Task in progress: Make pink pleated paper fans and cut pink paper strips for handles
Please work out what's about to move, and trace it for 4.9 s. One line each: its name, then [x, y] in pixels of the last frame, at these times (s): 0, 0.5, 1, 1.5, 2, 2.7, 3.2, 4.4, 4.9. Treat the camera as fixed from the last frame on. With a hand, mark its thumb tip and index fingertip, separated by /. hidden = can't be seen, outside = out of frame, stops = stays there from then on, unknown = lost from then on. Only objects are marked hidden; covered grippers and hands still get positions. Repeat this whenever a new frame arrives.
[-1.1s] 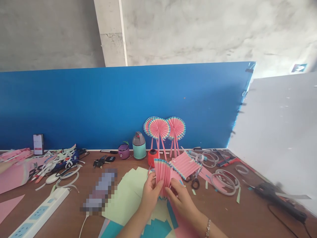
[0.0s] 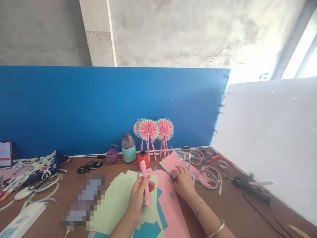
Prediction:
pink pleated paper with teal edges: [146, 182] [143, 181] [150, 188] [147, 187] [145, 186] [149, 188] [150, 189] [152, 187] [146, 182]
pink pleated paper with teal edges: [173, 163] [170, 167] [168, 190] [158, 190] [157, 187] [156, 189] [159, 189] [163, 188] [162, 184]
left hand: [151, 177]/[153, 177] [149, 177]/[150, 175] [157, 185]/[158, 182] [156, 183]/[156, 180] [152, 182]/[152, 180] [156, 185]/[156, 183] [161, 186]/[161, 190] [162, 190]/[161, 188] [152, 180]/[154, 184]
right hand: [182, 181]/[174, 174] [178, 168]/[176, 169] [178, 167]/[171, 167] [166, 181]/[165, 184] [165, 183]/[164, 185] [161, 186]/[164, 189] [160, 188]/[160, 190] [163, 185]/[160, 183] [162, 184]/[165, 186]

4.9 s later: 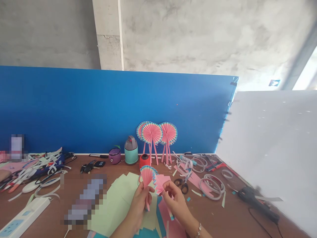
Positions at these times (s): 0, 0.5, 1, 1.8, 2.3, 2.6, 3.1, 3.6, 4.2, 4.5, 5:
pink pleated paper with teal edges: [163, 190] [162, 190] [161, 190] [169, 187] [165, 186] [164, 188] [172, 187] stops
thin white tape roll: [185, 165] [185, 165] [185, 165] [185, 165] [185, 165] [185, 165] [185, 165] [185, 165] [179, 162] [181, 157] [162, 172]
left hand: [153, 185]/[155, 188] [159, 188]/[159, 188] [158, 187]/[157, 185] [153, 185]/[154, 190] [150, 181]/[153, 183] [152, 182]/[154, 185] [153, 183]/[154, 185] [154, 183]/[155, 185] [152, 183]/[154, 184] [152, 183]/[154, 183] [152, 183]/[153, 182]
right hand: [163, 190]/[166, 192] [164, 189]/[170, 195] [164, 189]/[166, 191] [172, 179]/[172, 192] [164, 189]/[164, 179] [163, 188]/[164, 178] [189, 177]/[192, 172] [188, 176]/[188, 172] [178, 166]/[177, 166] [183, 156]/[181, 158] [168, 179]/[166, 177]

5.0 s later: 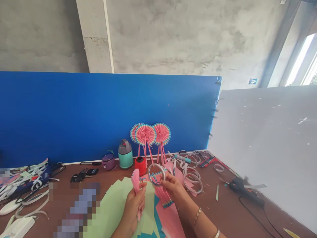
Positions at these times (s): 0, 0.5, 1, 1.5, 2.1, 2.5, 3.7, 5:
thin white tape roll: [157, 174] [149, 181] [152, 185] [148, 181] [154, 186] [154, 185] [148, 188] [155, 188]
left hand: [148, 186]/[149, 185] [151, 185]/[147, 201] [151, 189]/[152, 200] [145, 185]/[146, 195] [148, 188]/[147, 195] [149, 190]/[147, 199] [147, 190]/[143, 204] [146, 185]/[149, 181]
right hand: [164, 180]/[162, 178] [162, 190]/[154, 184] [165, 178]/[160, 176] [170, 174]/[168, 174] [163, 181]/[161, 178] [163, 181]/[162, 180] [156, 201]/[151, 189] [157, 187]/[158, 184]

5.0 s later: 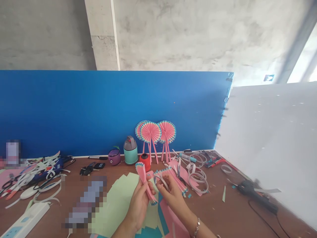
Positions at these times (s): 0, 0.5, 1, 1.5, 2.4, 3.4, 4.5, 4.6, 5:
pink pleated paper with teal edges: [146, 184] [144, 184] [146, 183] [146, 186] [141, 172] [149, 184] stops
thin white tape roll: [160, 184] [161, 186] [159, 186] [160, 186] [166, 182] [162, 204] stops
left hand: [151, 181]/[154, 177] [146, 178]/[149, 175] [151, 180]/[154, 177] [138, 173]/[139, 169] [134, 172]/[133, 167] [155, 183]/[159, 179] [155, 186]/[158, 180] [157, 187]/[158, 179] [155, 184]/[159, 181]
right hand: [162, 184]/[163, 180] [156, 194]/[160, 183] [155, 196]/[159, 184] [159, 196]/[160, 185] [171, 176]/[169, 179] [159, 187]/[160, 194] [158, 187]/[160, 195] [158, 187]/[160, 195] [159, 188]/[157, 194]

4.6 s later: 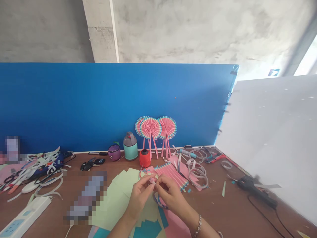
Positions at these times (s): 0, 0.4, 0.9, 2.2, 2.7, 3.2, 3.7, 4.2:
thin white tape roll: [162, 198] [162, 199] [165, 199] [167, 193] stops
left hand: [157, 183]/[158, 175] [155, 179]/[159, 176] [148, 175]/[151, 169] [145, 172]/[148, 168] [147, 174]/[151, 169] [146, 174]/[150, 171] [147, 173]/[151, 169] [146, 172]/[156, 171]
right hand: [158, 182]/[160, 190] [158, 183]/[157, 189] [160, 184]/[159, 176] [163, 180]/[162, 186] [164, 181]/[163, 186] [162, 181]/[163, 187] [161, 182]/[162, 188] [161, 182]/[160, 188]

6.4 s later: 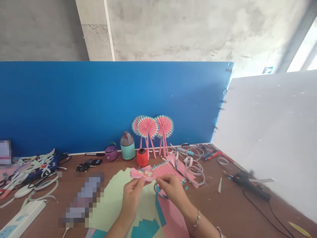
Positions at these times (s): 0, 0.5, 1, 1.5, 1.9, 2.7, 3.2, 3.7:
pink pleated paper with teal edges: [144, 177] [142, 175] [141, 176] [140, 176] [140, 176] [139, 176] [137, 174] [137, 173]
left hand: [148, 177]/[153, 176] [147, 174]/[150, 171] [145, 174]/[148, 170] [144, 174]/[147, 171] [144, 174]/[148, 171] [149, 175]/[151, 176] [146, 174]/[150, 176] [145, 173]/[147, 176]

